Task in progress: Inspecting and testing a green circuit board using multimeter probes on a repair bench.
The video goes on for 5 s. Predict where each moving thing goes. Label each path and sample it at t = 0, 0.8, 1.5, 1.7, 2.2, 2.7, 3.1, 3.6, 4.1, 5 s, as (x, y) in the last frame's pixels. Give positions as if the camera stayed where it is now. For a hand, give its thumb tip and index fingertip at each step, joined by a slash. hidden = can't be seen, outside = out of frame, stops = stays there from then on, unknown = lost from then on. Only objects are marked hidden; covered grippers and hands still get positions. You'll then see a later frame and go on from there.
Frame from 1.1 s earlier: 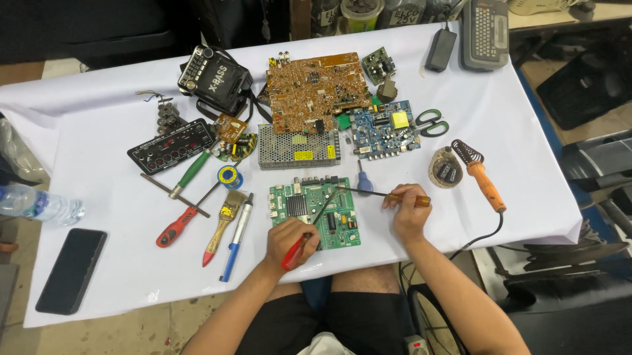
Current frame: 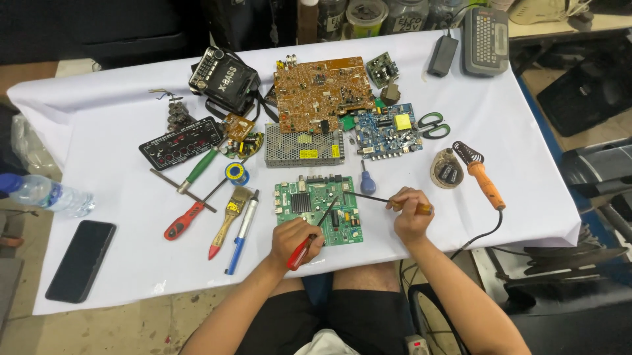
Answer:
red-handled screwdriver: (313, 233) (314, 232) (315, 232) (315, 233) (317, 230) (318, 231) (317, 230) (317, 229) (318, 230) (290, 236)
amber-handled screwdriver: (390, 201) (376, 212) (374, 213) (374, 212) (373, 210) (372, 211) (372, 211) (371, 211) (372, 211) (350, 224)
left hand: (323, 236)/(320, 238) (323, 235)/(319, 237) (324, 234)/(321, 236) (325, 235)/(321, 236) (327, 234)/(323, 235) (327, 234)/(323, 235) (327, 233)/(323, 234) (326, 233)/(324, 233) (328, 233)/(324, 235) (300, 235)/(297, 237)
right hand: (416, 197)/(397, 202) (387, 208)/(374, 217) (383, 214)/(370, 217) (381, 215)/(368, 216) (379, 214)/(368, 215) (379, 214)/(367, 216) (380, 215)/(367, 216) (377, 215)/(367, 216) (378, 216)/(367, 216) (346, 244)/(346, 231)

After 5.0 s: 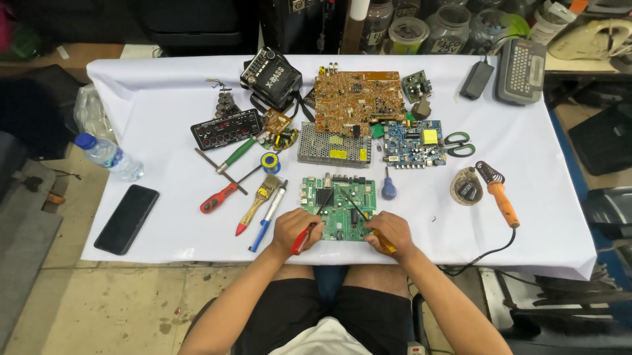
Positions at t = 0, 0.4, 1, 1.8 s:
red-handled screwdriver: (313, 223) (306, 216) (292, 207) (288, 211)
amber-handled screwdriver: (368, 221) (370, 214) (382, 204) (402, 211)
left hand: (322, 223)/(318, 225) (317, 217)/(312, 216) (303, 217)/(303, 212) (303, 243)/(296, 217)
right hand: (363, 238)/(363, 227) (364, 232)/(365, 223) (377, 211)/(378, 211) (383, 230)/(398, 211)

